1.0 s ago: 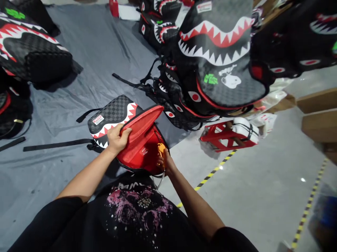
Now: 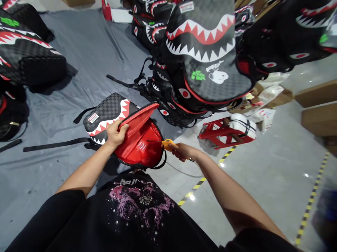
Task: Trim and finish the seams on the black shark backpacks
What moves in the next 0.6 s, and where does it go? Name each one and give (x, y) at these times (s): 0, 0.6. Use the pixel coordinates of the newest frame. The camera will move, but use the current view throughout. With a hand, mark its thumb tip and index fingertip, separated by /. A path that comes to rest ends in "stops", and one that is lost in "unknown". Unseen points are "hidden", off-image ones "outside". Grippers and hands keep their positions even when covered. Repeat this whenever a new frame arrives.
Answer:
yellow air blow gun: (168, 145) (167, 138)
right hand: (165, 144)/(170, 153) (165, 135)/(171, 144)

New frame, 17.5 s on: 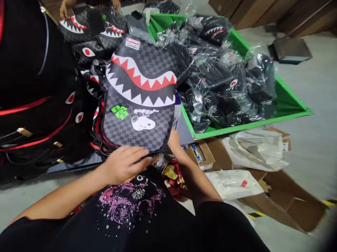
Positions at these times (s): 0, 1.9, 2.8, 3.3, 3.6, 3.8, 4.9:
left hand: (137, 158)/(151, 150) outside unknown

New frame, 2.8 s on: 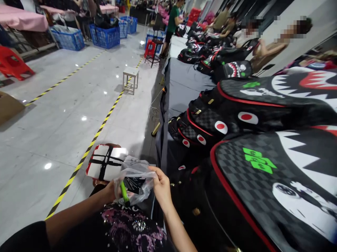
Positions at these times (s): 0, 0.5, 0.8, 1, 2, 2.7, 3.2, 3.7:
clear plastic bag of tools: (135, 182) (123, 121) (130, 102) (138, 101) (172, 70) (196, 90) (193, 97) (194, 94)
green marker pen: (114, 162) (119, 134) (123, 113) (132, 110) hidden hidden hidden hidden
right hand: (151, 172)/(147, 168) (135, 121)/(133, 121) (138, 107)/(137, 108) (147, 100)/(146, 101) (182, 74)/(182, 74) (187, 96)/(187, 96) (181, 100)/(181, 99) (183, 102)/(184, 103)

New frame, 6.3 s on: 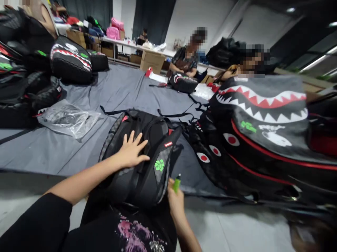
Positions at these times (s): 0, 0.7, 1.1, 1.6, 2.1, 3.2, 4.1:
green marker pen: hidden (187, 185) (161, 165) (176, 168) (183, 174) (172, 161) (173, 159)
black checkered backpack with padded back: (141, 158) (141, 158) (136, 163) (129, 168) (125, 165) (115, 165) (111, 162)
left hand: (146, 157)/(146, 142) (149, 168)/(152, 162) (150, 178)/(154, 172) (143, 186)/(147, 180) (171, 155)/(166, 151) (157, 154)/(153, 154) (158, 153)/(152, 154)

